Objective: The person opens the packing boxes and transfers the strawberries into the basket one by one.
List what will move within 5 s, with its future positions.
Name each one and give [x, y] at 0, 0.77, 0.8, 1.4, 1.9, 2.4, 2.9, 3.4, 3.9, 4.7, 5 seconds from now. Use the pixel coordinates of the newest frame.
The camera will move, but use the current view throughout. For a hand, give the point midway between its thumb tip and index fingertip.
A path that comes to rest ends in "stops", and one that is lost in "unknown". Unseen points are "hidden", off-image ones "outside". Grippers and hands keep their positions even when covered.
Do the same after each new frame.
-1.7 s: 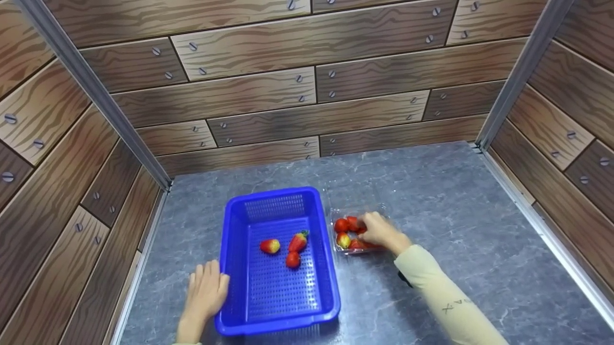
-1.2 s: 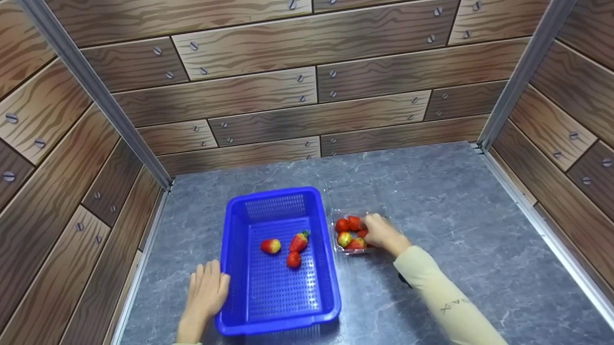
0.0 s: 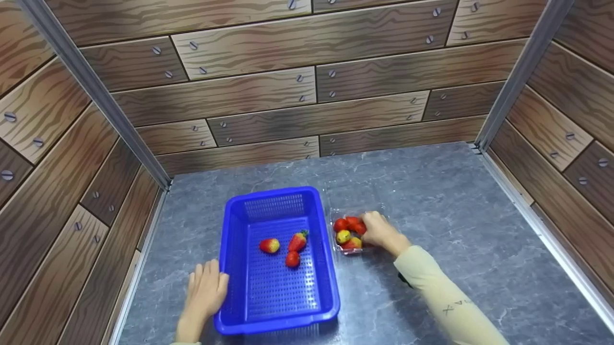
small round red strawberry: [360, 227] [351, 222] [351, 221] [338, 216] [316, 221] [289, 246] [279, 261] [285, 274] [283, 277] [278, 287] [278, 287]
right hand: [372, 236] [361, 229] [360, 228] [348, 225] [326, 227] [301, 251] [292, 267] [299, 276] [297, 279] [291, 267] [299, 244]

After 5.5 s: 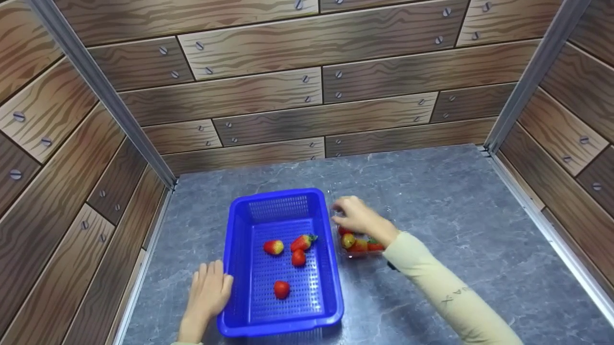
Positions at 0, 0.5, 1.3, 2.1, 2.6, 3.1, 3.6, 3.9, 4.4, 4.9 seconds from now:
right hand: [341, 219] [370, 233] [380, 246] [383, 247] [383, 249] [383, 248] [382, 248] [382, 248] [381, 248] [378, 241]

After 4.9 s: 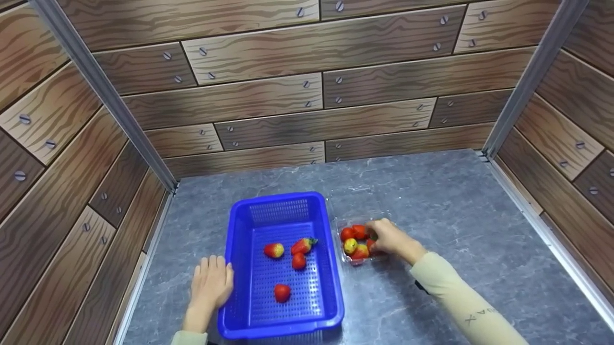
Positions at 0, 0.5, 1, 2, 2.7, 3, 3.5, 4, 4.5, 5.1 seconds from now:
red strawberry with green leaves: [371, 243] [361, 228] [338, 225] [300, 268] [298, 287] stops
right hand: [377, 245] [363, 232] [341, 227] [306, 270] [309, 283] [310, 283] [306, 257] [335, 228] [365, 226] [385, 236]

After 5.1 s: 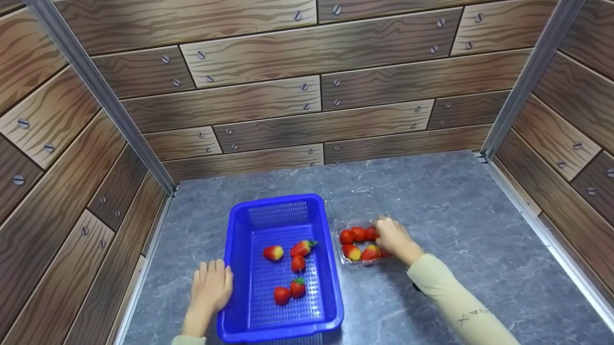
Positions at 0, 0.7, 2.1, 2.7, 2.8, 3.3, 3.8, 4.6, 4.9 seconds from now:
red strawberry with yellow top: [372, 233] [372, 236] [372, 227] [344, 216] [338, 216] [305, 229] [281, 254] [275, 270] [276, 270]
right hand: [384, 238] [382, 238] [384, 230] [356, 219] [349, 220] [318, 232] [296, 257] [290, 273] [289, 273]

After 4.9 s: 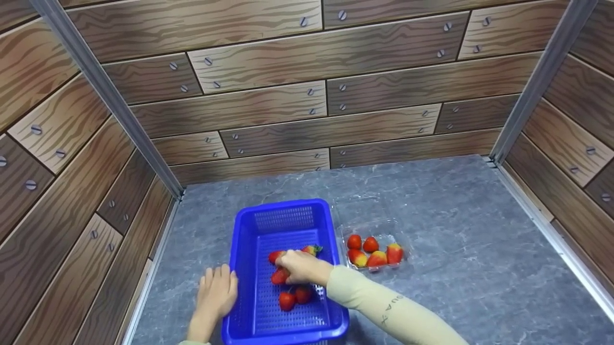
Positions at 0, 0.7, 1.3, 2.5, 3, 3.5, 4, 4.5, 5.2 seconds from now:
right hand: [294, 278] [295, 284] [297, 284] [296, 268] [319, 237] [369, 227] [398, 248] [396, 255] [397, 248]

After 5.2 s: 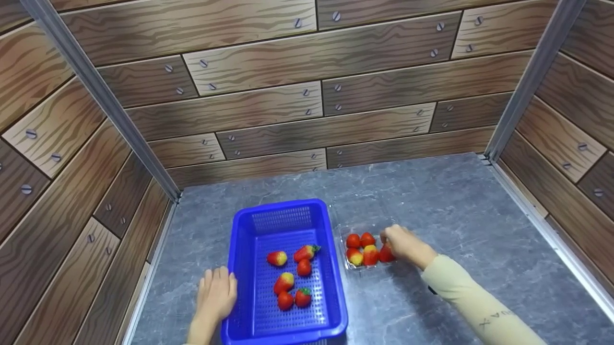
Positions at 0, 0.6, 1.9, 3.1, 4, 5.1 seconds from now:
long red strawberry with yellowish top: [387, 252] [377, 238] [312, 301] [316, 315] stops
right hand: [395, 247] [385, 237] [321, 292] [325, 305] [337, 249] [382, 256]

